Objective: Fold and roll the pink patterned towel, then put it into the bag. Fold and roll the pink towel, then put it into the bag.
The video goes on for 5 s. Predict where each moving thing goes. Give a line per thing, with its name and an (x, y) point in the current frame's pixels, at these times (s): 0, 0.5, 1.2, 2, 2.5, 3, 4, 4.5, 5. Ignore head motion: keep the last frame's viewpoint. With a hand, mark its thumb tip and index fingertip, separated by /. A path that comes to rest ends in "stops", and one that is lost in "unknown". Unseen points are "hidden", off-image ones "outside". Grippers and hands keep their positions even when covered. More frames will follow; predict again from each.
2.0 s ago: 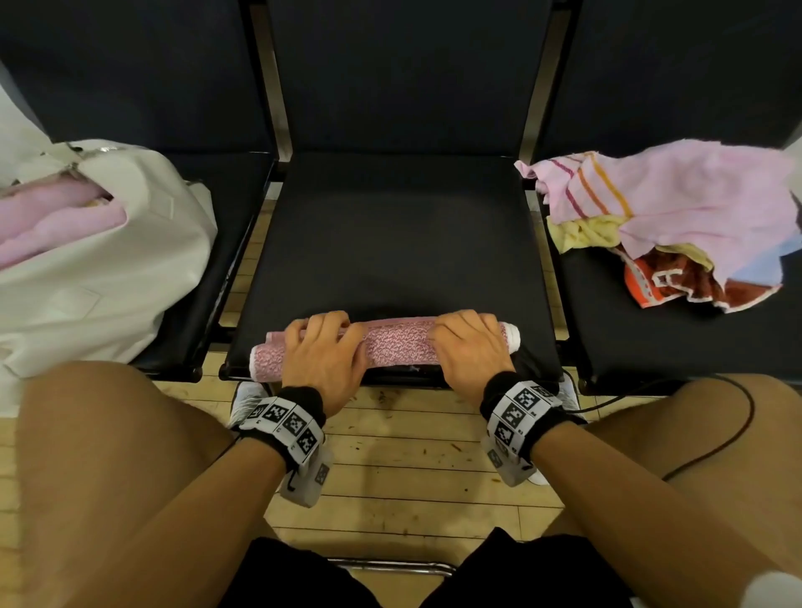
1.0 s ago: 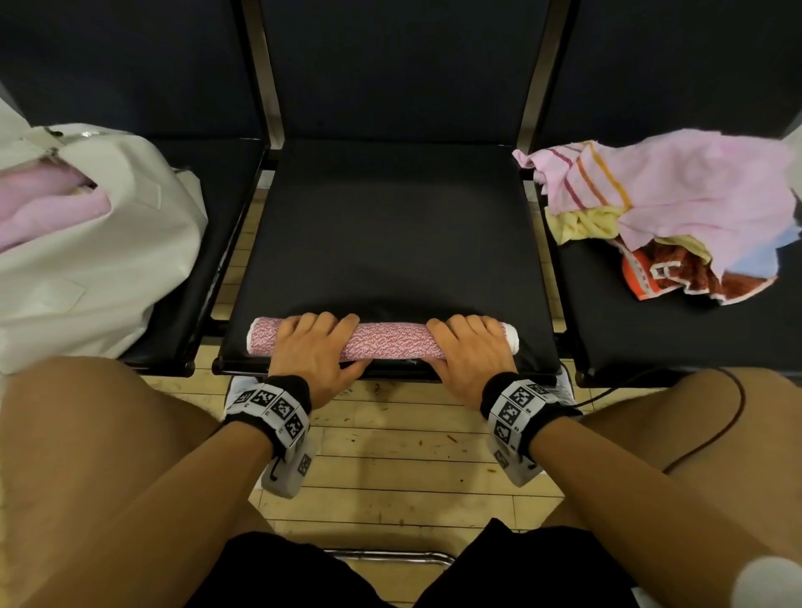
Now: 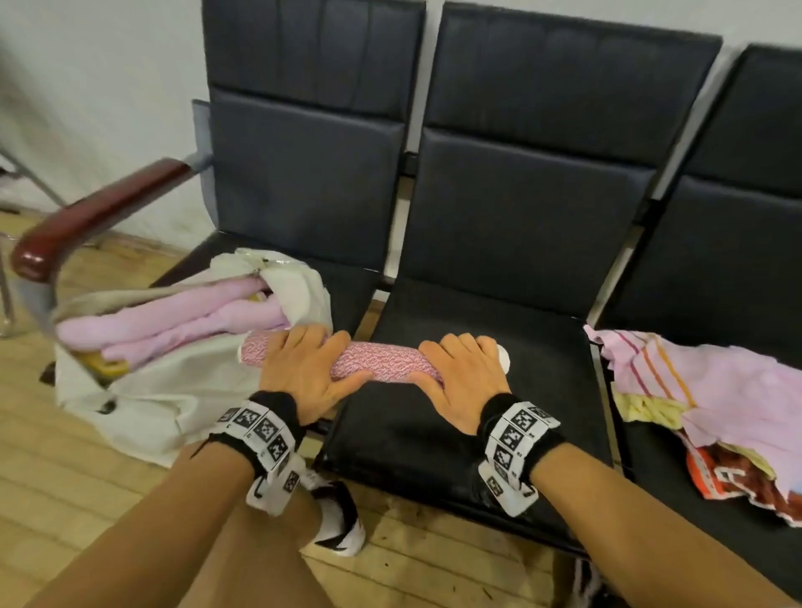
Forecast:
pink patterned towel: (376, 361) (299, 310) (185, 335) (210, 339) (195, 326) stops
pink towel with stripes: (708, 389) (708, 389) (708, 389) (708, 389) (708, 389) (708, 389) (708, 389) (696, 368) (541, 345)
left hand: (365, 369)/(342, 346) (270, 314)/(253, 294) (162, 341)/(138, 330) (205, 339)/(184, 323) (241, 330)/(213, 294) (435, 315)/(419, 265) (565, 353)/(543, 318) (573, 350)/(552, 302) (494, 300)/(499, 303)
right hand: (415, 369)/(423, 354) (317, 302)/(324, 291) (207, 314)/(189, 302) (243, 340)/(248, 317) (261, 342)/(259, 297) (448, 341)/(453, 287) (640, 424)/(646, 403) (625, 351)/(626, 331) (560, 285)/(561, 278)

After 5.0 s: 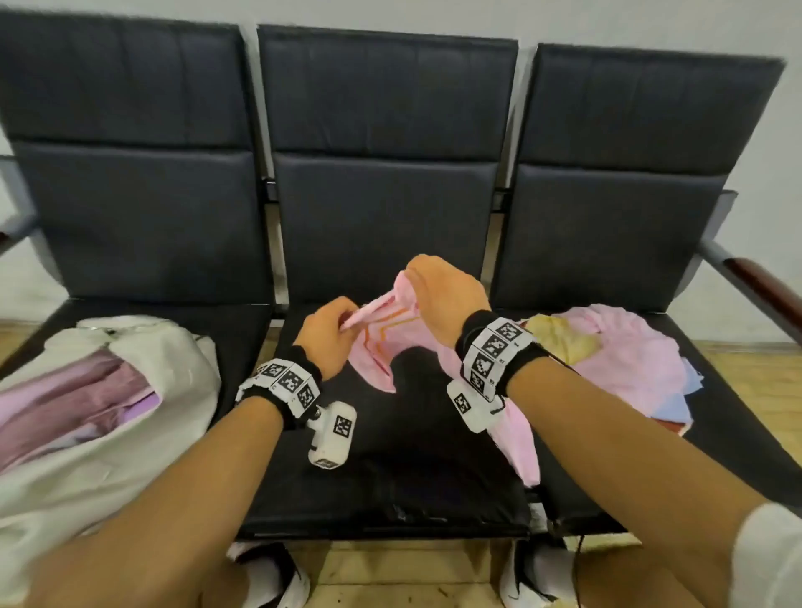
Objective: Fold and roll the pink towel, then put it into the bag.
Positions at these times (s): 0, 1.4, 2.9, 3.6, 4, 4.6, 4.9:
pink towel with stripes: (432, 345) (346, 361) (383, 392) (386, 435) (386, 437) (386, 432) (387, 439)
left hand: (359, 322)/(362, 325) (234, 285)/(246, 292) (296, 461)/(299, 467) (289, 494)/(278, 511) (347, 506)/(345, 500) (330, 511)/(345, 486) (331, 493)/(333, 474)
right hand: (410, 297)/(408, 290) (459, 275)/(443, 283) (472, 447)/(469, 449) (465, 489)/(488, 501) (439, 512)/(429, 495) (452, 504)/(429, 480) (443, 496)/(433, 481)

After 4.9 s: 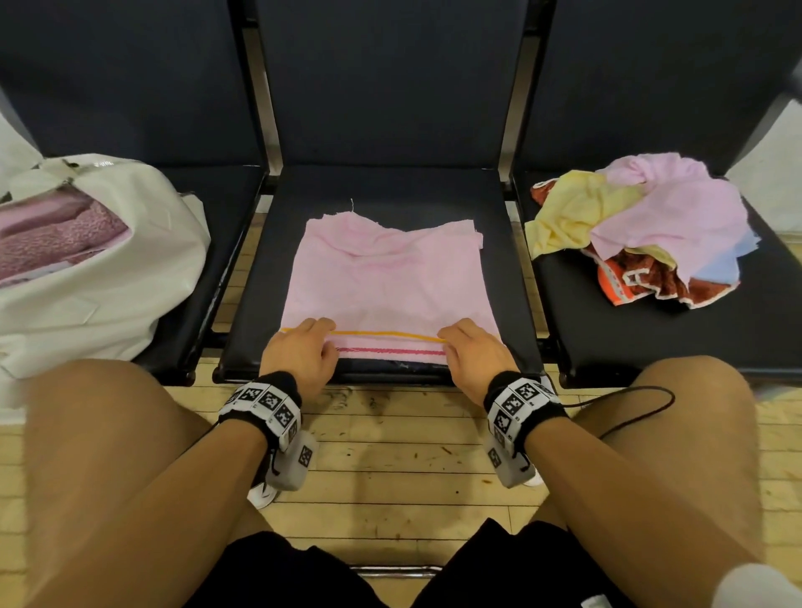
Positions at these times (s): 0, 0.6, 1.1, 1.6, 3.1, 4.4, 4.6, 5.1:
pink towel with stripes: (388, 288) (389, 284) (389, 289) (390, 287) (390, 308) (389, 308) (387, 318) (388, 319)
left hand: (330, 341)/(332, 325) (354, 353)/(352, 345) (337, 338)/(337, 323) (353, 346)/(348, 339) (344, 345)/(341, 330) (345, 346)/(348, 333) (342, 342)/(344, 331) (362, 353)/(352, 343)
right hand: (449, 346)/(439, 334) (452, 382)/(437, 355) (455, 344)/(448, 326) (443, 356)/(438, 345) (455, 356)/(444, 341) (444, 349)/(434, 333) (445, 343)/(434, 330) (435, 361)/(433, 345)

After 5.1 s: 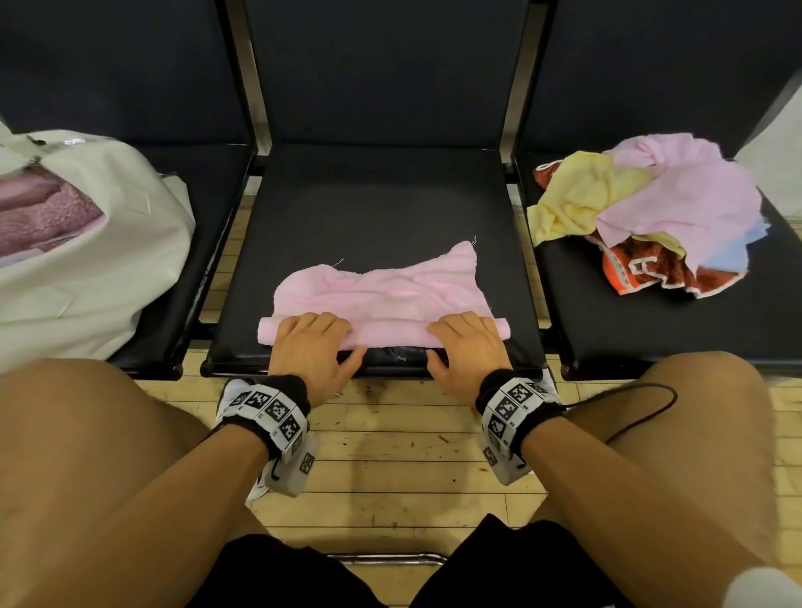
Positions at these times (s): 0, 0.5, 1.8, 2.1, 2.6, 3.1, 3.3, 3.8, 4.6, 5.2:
pink towel with stripes: (385, 310) (385, 316) (386, 321) (387, 322) (387, 323) (386, 327) (386, 335) (386, 332) (373, 342) (387, 340)
left hand: (357, 345)/(347, 335) (341, 336)/(340, 327) (356, 348)/(347, 332) (342, 338)/(341, 325) (348, 338)/(345, 328) (340, 332)/(337, 330) (342, 328)/(340, 325) (347, 345)/(341, 328) (286, 313)/(282, 325) (343, 345)/(336, 317)
right hand: (433, 354)/(431, 336) (447, 333)/(435, 321) (430, 355)/(430, 339) (441, 338)/(430, 324) (429, 352)/(430, 340) (436, 332)/(432, 326) (435, 335)/(435, 329) (441, 352)/(434, 329) (442, 349)/(440, 327) (451, 343)/(442, 311)

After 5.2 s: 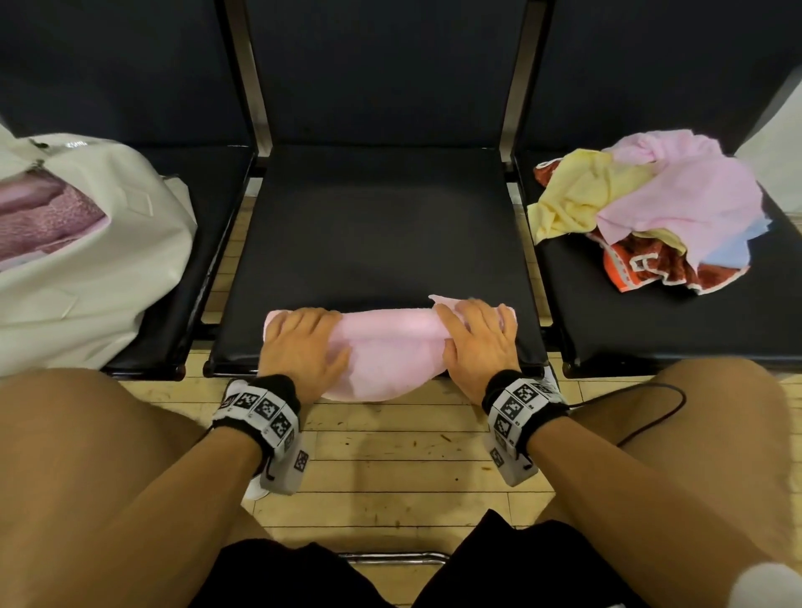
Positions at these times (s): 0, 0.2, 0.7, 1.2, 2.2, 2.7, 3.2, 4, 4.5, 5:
pink towel with stripes: (388, 338) (389, 342) (389, 344) (392, 321) (382, 323) (378, 323) (378, 326) (378, 347) (354, 324) (156, 185)
left hand: (345, 344)/(338, 317) (332, 328)/(328, 318) (352, 339)/(336, 322) (313, 324)/(317, 309) (335, 353)/(341, 316) (329, 326)/(333, 301) (353, 346)/(350, 330) (359, 369)/(340, 336) (340, 326)/(309, 320) (129, 189)/(107, 201)
right hand: (452, 342)/(443, 310) (453, 329)/(445, 314) (436, 348)/(437, 329) (479, 322)/(474, 308) (455, 335)/(455, 313) (436, 331)/(431, 313) (427, 342)/(426, 323) (434, 361)/(430, 327) (399, 340)/(418, 321) (230, 171)/(258, 163)

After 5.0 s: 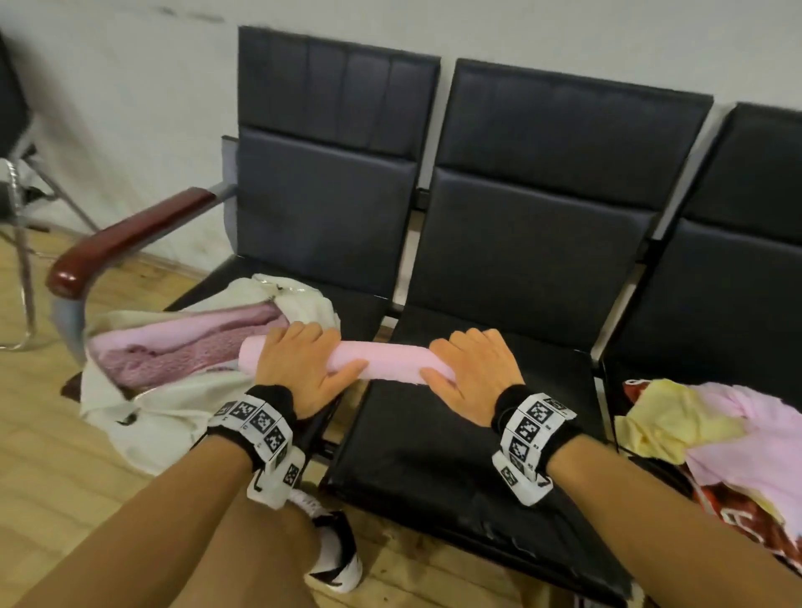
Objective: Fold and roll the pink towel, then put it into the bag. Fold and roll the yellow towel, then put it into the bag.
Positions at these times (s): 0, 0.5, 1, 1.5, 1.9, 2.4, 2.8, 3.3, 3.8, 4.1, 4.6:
pink towel with stripes: (373, 361) (286, 318) (187, 322) (197, 329) (203, 333) (228, 328) stops
yellow towel: (670, 421) (670, 421) (670, 421) (670, 421) (670, 421) (670, 421) (670, 421) (670, 421) (670, 421) (662, 414) (555, 416)
left hand: (358, 361)/(331, 356) (266, 318)/(255, 314) (198, 337)/(165, 317) (218, 350)/(196, 325) (225, 355)/(200, 330) (249, 345)/(216, 304) (388, 309)/(369, 254) (544, 347)/(535, 291) (580, 396)/(573, 345) (574, 402)/(569, 353) (575, 400)/(560, 343)
right hand: (425, 368)/(437, 360) (327, 315)/(334, 310) (228, 337)/(216, 329) (255, 329)/(255, 323) (249, 357)/(253, 317) (265, 355)/(258, 305) (389, 328)/(389, 273) (566, 382)/(581, 335) (644, 448)/(653, 426) (657, 450)/(661, 429) (589, 367)/(575, 352)

